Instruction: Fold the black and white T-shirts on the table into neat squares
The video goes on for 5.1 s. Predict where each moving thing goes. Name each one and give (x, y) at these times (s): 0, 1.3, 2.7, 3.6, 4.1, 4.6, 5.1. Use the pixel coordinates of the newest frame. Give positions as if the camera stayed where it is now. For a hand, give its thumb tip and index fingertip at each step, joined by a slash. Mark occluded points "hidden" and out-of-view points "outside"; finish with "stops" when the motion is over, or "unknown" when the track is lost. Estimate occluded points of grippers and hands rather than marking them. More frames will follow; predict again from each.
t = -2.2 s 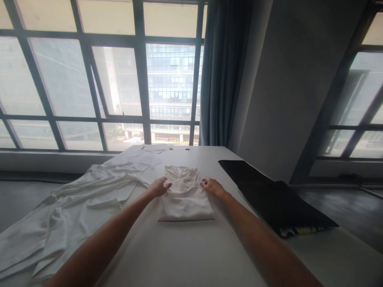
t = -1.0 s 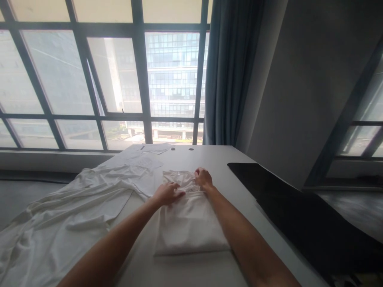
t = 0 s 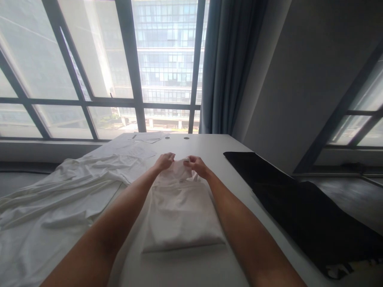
white T-shirt: (181, 206) (181, 205) (181, 202) (179, 202) (179, 196) (178, 190) (177, 190)
left hand: (173, 156)/(176, 157) (170, 166)/(172, 166) (170, 155)/(165, 161) (166, 161)/(167, 157) (176, 171)/(174, 164) (173, 183)/(174, 175) (159, 229)/(165, 211)
right hand: (182, 162)/(183, 163) (184, 173)/(189, 162) (189, 160)/(191, 160) (191, 168)/(190, 168) (180, 173)/(183, 166) (181, 172)/(184, 166) (193, 215)/(192, 202)

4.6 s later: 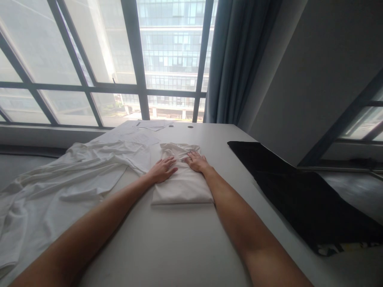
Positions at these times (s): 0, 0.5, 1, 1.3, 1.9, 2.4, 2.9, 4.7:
left hand: (177, 168)/(177, 161) (163, 207)/(168, 192) (161, 188)/(157, 193) (160, 158)/(151, 166) (185, 173)/(187, 169) (177, 172)/(167, 162) (162, 162)/(160, 157) (164, 202)/(166, 194)
right hand: (185, 158)/(188, 153) (195, 197)/(194, 186) (207, 188)/(203, 188) (206, 159)/(203, 155) (184, 168)/(185, 161) (186, 169)/(193, 160) (192, 167)/(197, 162) unknown

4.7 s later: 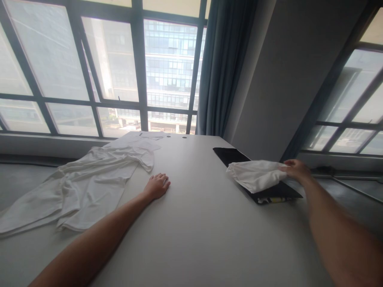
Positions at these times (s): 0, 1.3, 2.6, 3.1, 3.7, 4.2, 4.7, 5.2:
white T-shirt: (93, 183) hidden (160, 199) (169, 196) (170, 186) (171, 184) (163, 190) (163, 189)
sheet of white paper: (150, 144) (150, 144) (150, 144) (150, 144) (150, 144) (164, 145) (159, 138) (159, 138)

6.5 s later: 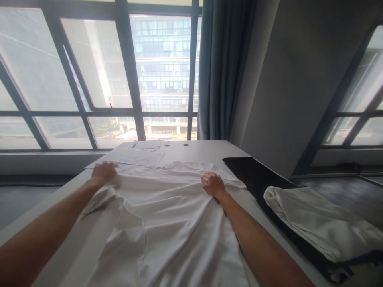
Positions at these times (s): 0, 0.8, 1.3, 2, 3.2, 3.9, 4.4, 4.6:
white T-shirt: (171, 219) (177, 212) (175, 215) (176, 215) (176, 217) (169, 227) (170, 232) (171, 231)
left hand: (119, 171)/(119, 170) (160, 174)/(156, 168) (142, 179)/(138, 176) (122, 180)/(117, 180) unknown
right hand: (202, 177)/(201, 177) (199, 179)/(200, 175) (209, 176)/(214, 177) (230, 173)/(238, 165) (225, 175)/(233, 167) (193, 210)/(195, 192) (202, 230)/(204, 210) (205, 247)/(207, 221)

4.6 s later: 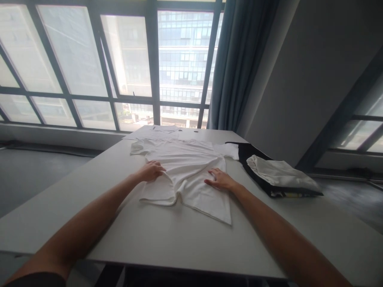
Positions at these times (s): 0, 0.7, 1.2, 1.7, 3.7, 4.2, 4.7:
white T-shirt: (186, 171) (187, 177) (186, 181) (185, 180) (176, 178) hidden hidden
left hand: (162, 173)/(166, 171) (148, 178)/(152, 177) (142, 197)/(151, 181) (152, 179)/(152, 169) (143, 146)/(134, 147) unknown
right hand: (205, 181)/(208, 172) (223, 195)/(221, 176) (231, 196)/(227, 175) (221, 178)/(224, 171) (204, 158)/(205, 156) stops

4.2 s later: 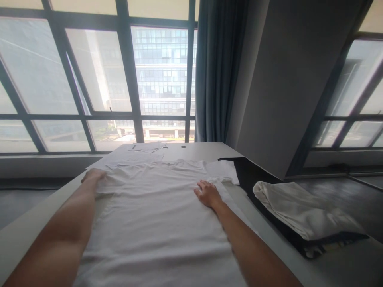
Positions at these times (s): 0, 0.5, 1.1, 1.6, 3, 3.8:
white T-shirt: hidden hidden (171, 218) (173, 217) (173, 216) (166, 240)

